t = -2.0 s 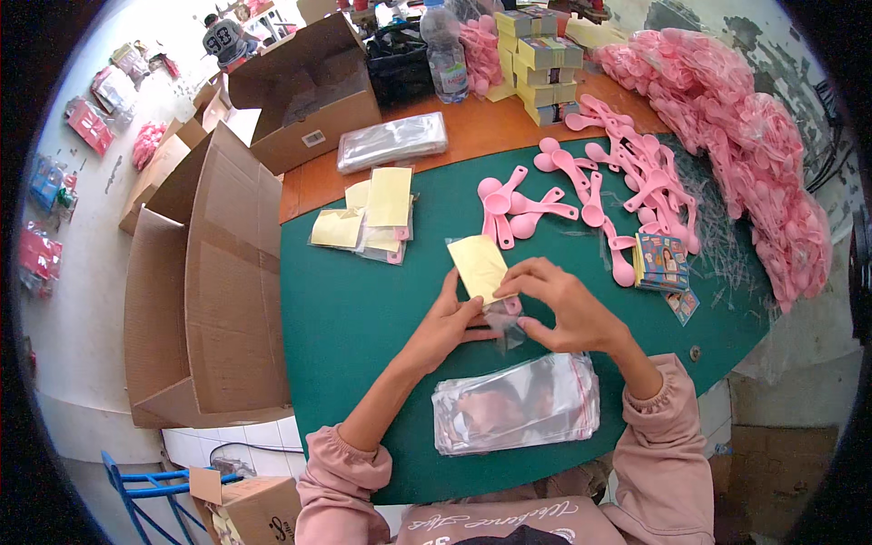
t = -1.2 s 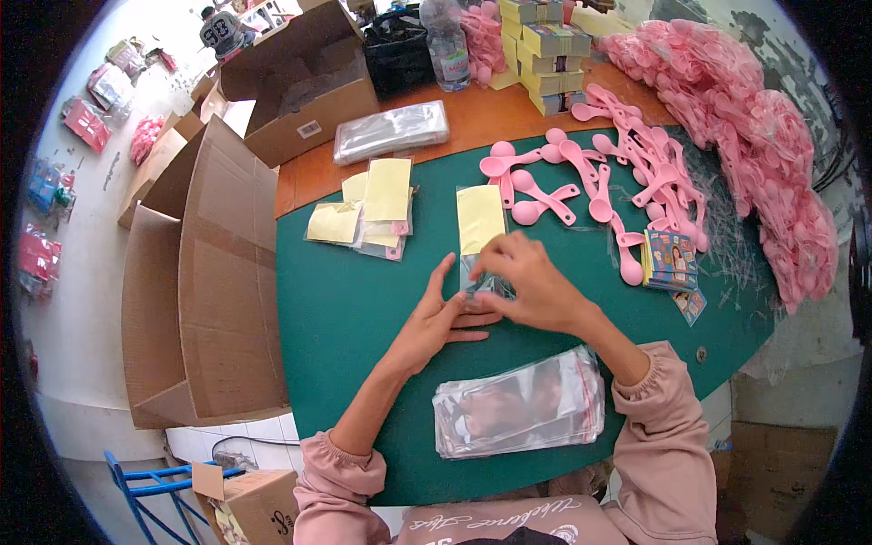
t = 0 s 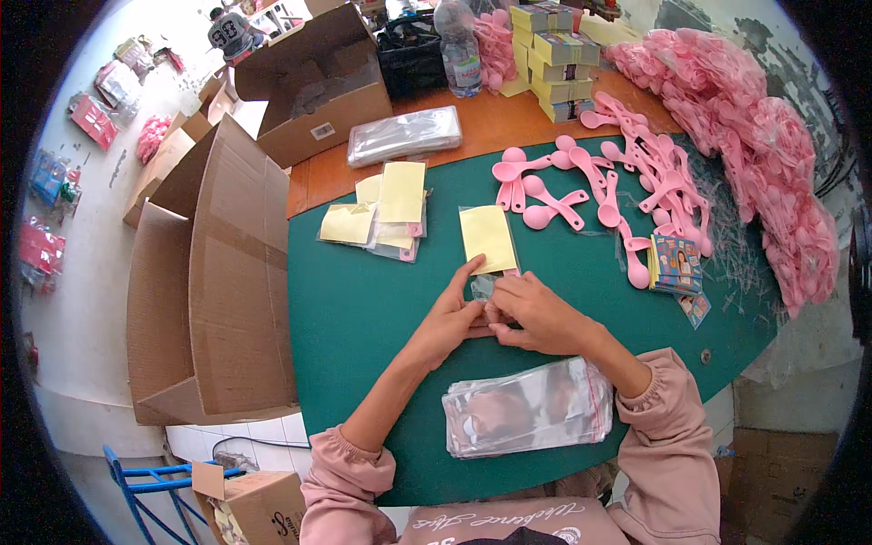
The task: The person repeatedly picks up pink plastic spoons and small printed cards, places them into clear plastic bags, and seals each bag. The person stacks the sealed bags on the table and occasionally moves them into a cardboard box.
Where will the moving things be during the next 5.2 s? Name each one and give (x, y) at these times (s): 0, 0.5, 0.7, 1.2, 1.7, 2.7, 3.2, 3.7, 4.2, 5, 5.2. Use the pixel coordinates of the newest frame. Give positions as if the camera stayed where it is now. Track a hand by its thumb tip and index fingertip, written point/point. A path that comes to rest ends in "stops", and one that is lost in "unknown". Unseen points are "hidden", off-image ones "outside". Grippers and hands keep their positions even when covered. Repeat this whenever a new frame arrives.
clear bag packed with yellow card and pink spoon: (489, 249) (494, 252) (494, 254) (503, 252) (502, 253) (425, 223) stops
clear plastic bag: hidden hidden hidden hidden hidden (533, 405) (519, 355) (509, 331) (516, 322) (524, 283) (520, 275)
pink plastic spoon: (553, 202) (553, 202) (553, 202) (553, 202) (553, 202) (571, 214) (577, 314) (562, 264) (544, 294) (508, 313) (506, 309)
left hand: (484, 300)/(482, 259) (483, 296)/(504, 297) (482, 297)/(501, 301) (498, 303)/(491, 294) (486, 292)/(483, 285) (564, 371)/(566, 357) (536, 312)/(531, 311) (516, 289)/(516, 275) (533, 287)/(539, 274) (521, 240)/(545, 250) (519, 234)/(542, 243)
right hand: (497, 330)/(503, 322) (640, 215)/(643, 193) (543, 303)/(539, 263) (533, 286)/(537, 282) (535, 279)/(539, 268) (603, 214)/(604, 201) (586, 263)/(583, 262) (604, 234)/(607, 229) (570, 254)/(582, 239) (657, 225)/(601, 225) (686, 194)/(700, 192)

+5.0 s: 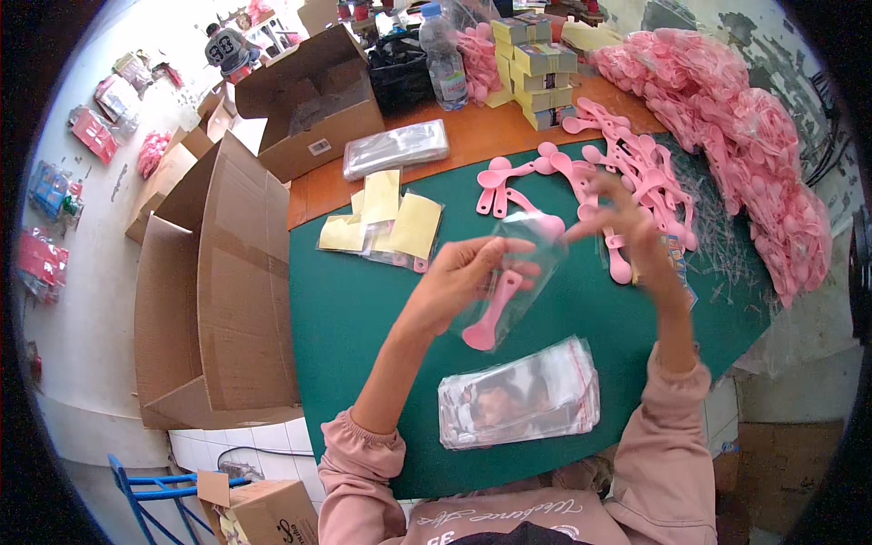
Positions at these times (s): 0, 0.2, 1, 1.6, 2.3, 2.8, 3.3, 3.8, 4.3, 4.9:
clear plastic bag: (508, 282) (505, 274) (517, 294) (528, 307) (528, 254) (499, 263) (496, 260) (503, 267) (503, 270) (497, 261)
pink plastic spoon: (493, 311) (492, 307) (495, 319) (512, 329) hidden hidden hidden hidden hidden hidden
printed card with yellow back: (659, 255) (659, 255) (570, 253) (536, 294) (513, 231) (495, 243) (493, 246) (498, 248) stops
left hand: (503, 241)/(528, 250) (501, 236)/(525, 244) (519, 257)/(532, 266) (517, 298)/(509, 250) (495, 273)/(487, 245) (491, 305)/(471, 266) (481, 297)/(464, 270) (492, 310)/(510, 300) (486, 305)/(497, 299) (484, 293)/(475, 286)
right hand: (630, 220)/(580, 224) (670, 191)/(685, 188) (594, 238)/(598, 241) (549, 288)/(556, 273) (550, 271)/(548, 249) (518, 301)/(514, 286) (501, 330)/(504, 318) (638, 200)/(637, 189) (531, 298)/(533, 286) (525, 280)/(535, 278)

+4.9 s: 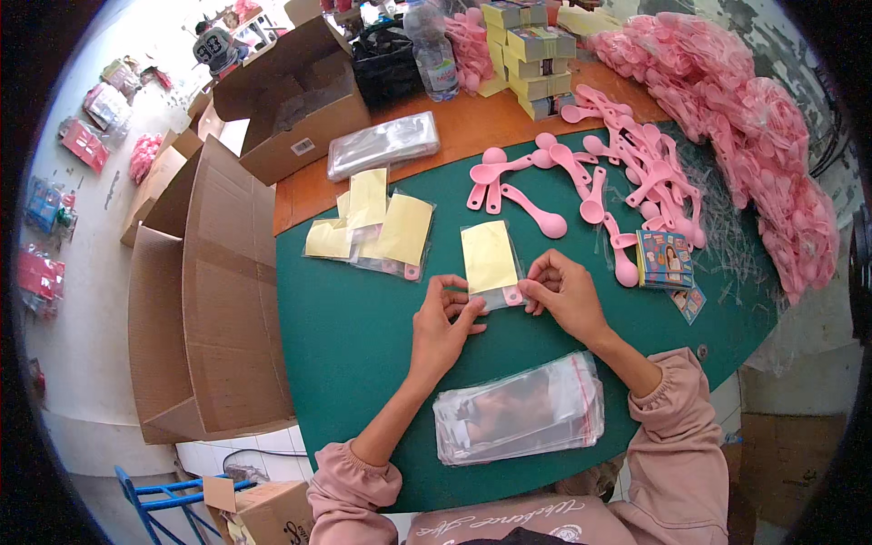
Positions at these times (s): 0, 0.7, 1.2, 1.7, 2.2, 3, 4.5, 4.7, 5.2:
clear plastic bag: (492, 264) (423, 236) stops
printed card with yellow back: (489, 256) (424, 228) stops
pink plastic spoon: (535, 213) (538, 222) (528, 272) (570, 313) (567, 267) (533, 307) (484, 340) (490, 355) (520, 310)
clear plastic bag: hidden (521, 406) (520, 410) (518, 398) (509, 345) (518, 320) (502, 328) (511, 341) (541, 302)
printed card with yellow back: hidden hidden (667, 259) (667, 259) (667, 259) (667, 259) (565, 287) (540, 320) (535, 295)
left hand: (479, 299)/(469, 291) (434, 272)/(425, 244) (545, 371)/(543, 360) (537, 355)/(544, 352) (520, 318)/(520, 296) (529, 285)/(548, 305) (520, 280)/(532, 301) (539, 310)/(542, 312) (484, 317)/(490, 268)
right hand: (521, 285)/(532, 282) (545, 229)/(542, 207) (527, 280)/(516, 252) (566, 262)/(562, 261) (608, 229)/(601, 227) (569, 254)/(563, 247) (581, 273)/(589, 266) (556, 310)/(567, 297) (565, 301)/(574, 293)

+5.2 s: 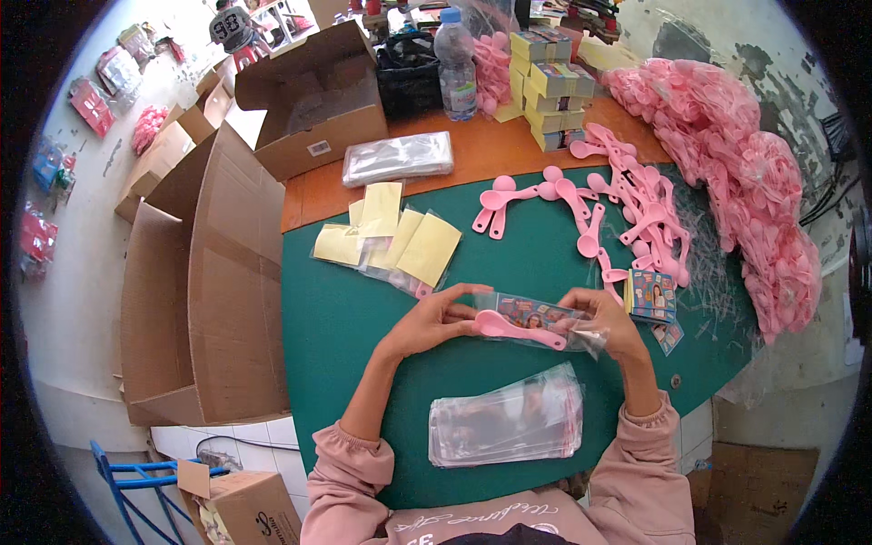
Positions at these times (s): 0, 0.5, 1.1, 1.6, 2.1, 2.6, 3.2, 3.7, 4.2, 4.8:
pink plastic spoon: (518, 330) (536, 295) (528, 302) (522, 307) (528, 305) (526, 310) (526, 315) (526, 313) (440, 290) (429, 290)
clear plastic bag: (537, 324) (522, 289) (523, 286) (513, 295) (517, 292) (516, 293) (512, 288) (510, 285) (444, 256) (451, 264)
printed card with yellow back: (531, 317) (521, 266) (522, 271) (513, 278) (518, 274) (514, 277) (512, 282) (509, 278) (445, 249) (453, 259)
pink plastic spoon: (591, 232) (591, 232) (591, 232) (591, 232) (591, 232) (591, 232) (591, 232) (591, 232) (593, 232) (608, 247)
left hand: (482, 333)/(491, 288) (493, 325)/(485, 295) (496, 342)/(487, 300) (491, 334)/(483, 295) (496, 333)/(518, 331) (496, 334)/(500, 323) (501, 331)/(495, 327) (498, 330)/(490, 324) (425, 292)/(423, 264) (539, 386)/(534, 372)
right hand: (557, 325)/(566, 318) (541, 321)/(541, 292) (510, 353)/(514, 340) (560, 350)/(571, 340) (547, 334)/(542, 313) (538, 333)/(541, 321) (538, 323)/(540, 325) (542, 314)/(543, 307) (582, 256)/(583, 245) (615, 229)/(613, 224)

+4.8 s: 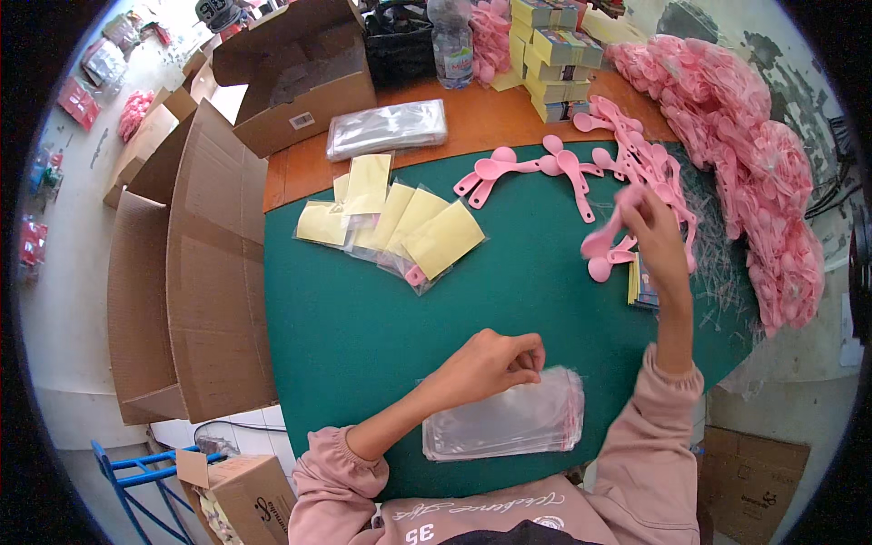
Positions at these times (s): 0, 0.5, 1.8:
pink plastic spoon: (612, 228) (604, 353) (505, 353)
clear plastic bag: (504, 413) (506, 398) (526, 338)
left hand: (537, 377)/(531, 361) (533, 364)/(525, 351) (536, 314)/(549, 323)
right hand: (621, 209)/(618, 203) (622, 346)/(638, 327) (698, 263)/(696, 252)

